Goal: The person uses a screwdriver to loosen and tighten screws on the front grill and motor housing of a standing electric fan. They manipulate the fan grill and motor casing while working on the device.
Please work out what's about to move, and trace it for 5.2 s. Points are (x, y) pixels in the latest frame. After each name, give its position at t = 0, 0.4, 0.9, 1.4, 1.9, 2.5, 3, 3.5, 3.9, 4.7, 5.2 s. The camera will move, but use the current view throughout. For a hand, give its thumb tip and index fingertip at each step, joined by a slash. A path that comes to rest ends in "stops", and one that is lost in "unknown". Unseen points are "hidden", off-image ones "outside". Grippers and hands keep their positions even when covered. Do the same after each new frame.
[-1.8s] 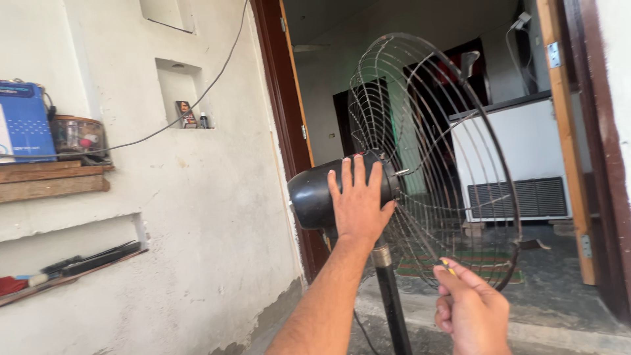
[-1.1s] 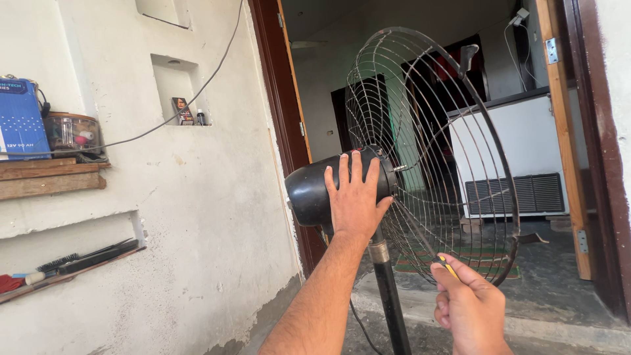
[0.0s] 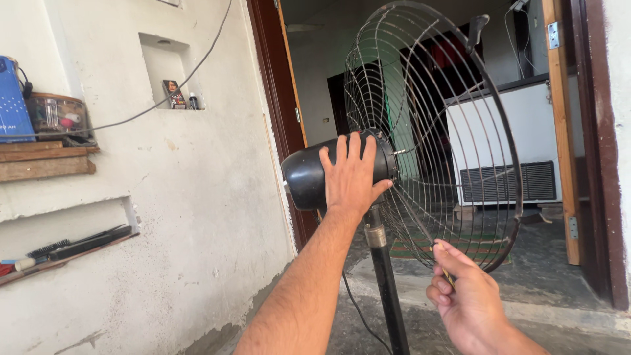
screwdriver with black and yellow handle: (430, 240) (428, 241) (431, 244) (429, 244) (439, 242) (447, 249) (407, 251) (409, 249) (419, 244) (421, 242) (431, 245)
right hand: (440, 248)/(435, 244) (442, 251)/(437, 246) (448, 249)/(436, 256) (434, 251)/(436, 245) (458, 248)/(446, 246) (464, 267)/(451, 264) (414, 263)/(415, 259) (406, 257)/(412, 252) (416, 258)/(421, 246) (419, 253)/(424, 244) (446, 255)/(443, 256)

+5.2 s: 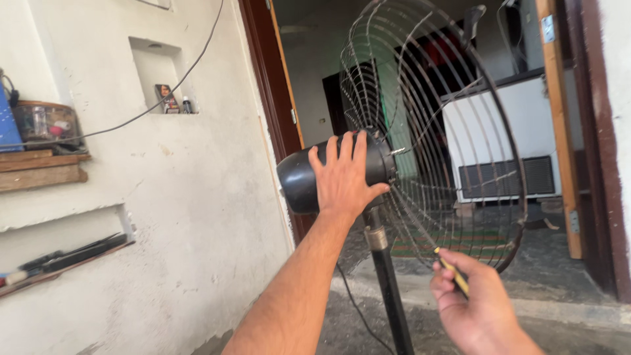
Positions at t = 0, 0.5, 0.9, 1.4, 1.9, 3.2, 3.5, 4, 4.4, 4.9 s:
screwdriver with black and yellow handle: (432, 245) (433, 243) (434, 237) (435, 236) (434, 238) (437, 184) (438, 180) (437, 181) (413, 238) (426, 241)
left hand: (387, 189)/(359, 131) (388, 190)/(361, 137) (387, 189)/(362, 136) (390, 188)/(362, 134) (392, 183)/(381, 182) (392, 181)/(394, 188) (390, 181)/(394, 189) (387, 183)/(392, 191) (374, 188)/(376, 185) (389, 184)/(373, 133)
right hand: (448, 254)/(445, 255) (451, 248)/(446, 251) (443, 250)/(447, 242) (443, 242)/(440, 234) (441, 253)/(446, 233) (454, 224)/(506, 165) (452, 220)/(503, 167) (445, 221)/(493, 178) (423, 257)/(424, 257) (437, 248)/(431, 243)

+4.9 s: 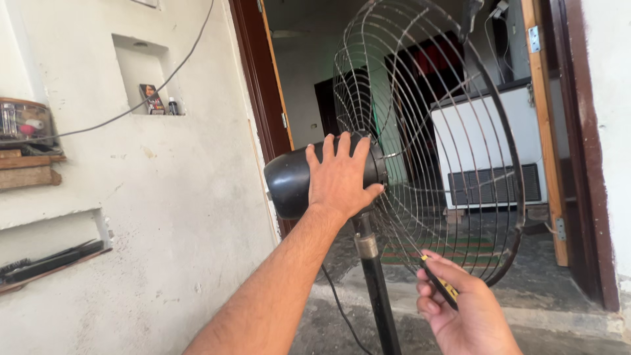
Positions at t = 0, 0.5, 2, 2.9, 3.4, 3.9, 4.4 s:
left hand: (380, 190)/(363, 136) (382, 192)/(362, 131) (369, 190)/(362, 129) outside/(611, 55) (618, 249)/(516, 95) (622, 259)/(527, 119) outside/(568, 42)
right hand: (431, 260)/(424, 254) (432, 256)/(416, 255) (432, 250)/(415, 250) (416, 271)/(407, 268) (405, 259)/(395, 257) (410, 257)/(399, 256) (418, 270)/(404, 269)

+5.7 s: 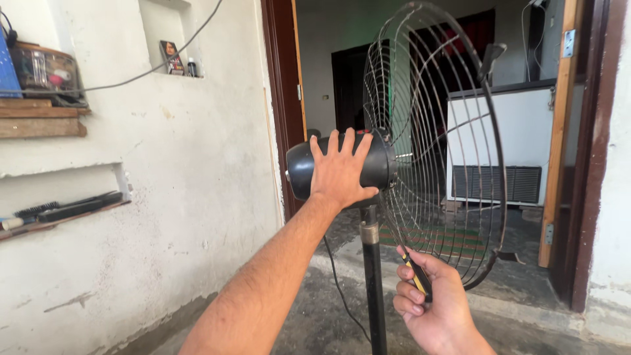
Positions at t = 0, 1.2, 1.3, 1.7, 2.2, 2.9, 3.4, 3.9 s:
right hand: (415, 254)/(405, 254) (418, 248)/(410, 245) (420, 252)/(413, 247) (417, 253)/(412, 248) (425, 250)/(408, 246) (408, 255)/(406, 244) (411, 259)/(413, 243) (419, 255)/(411, 244)

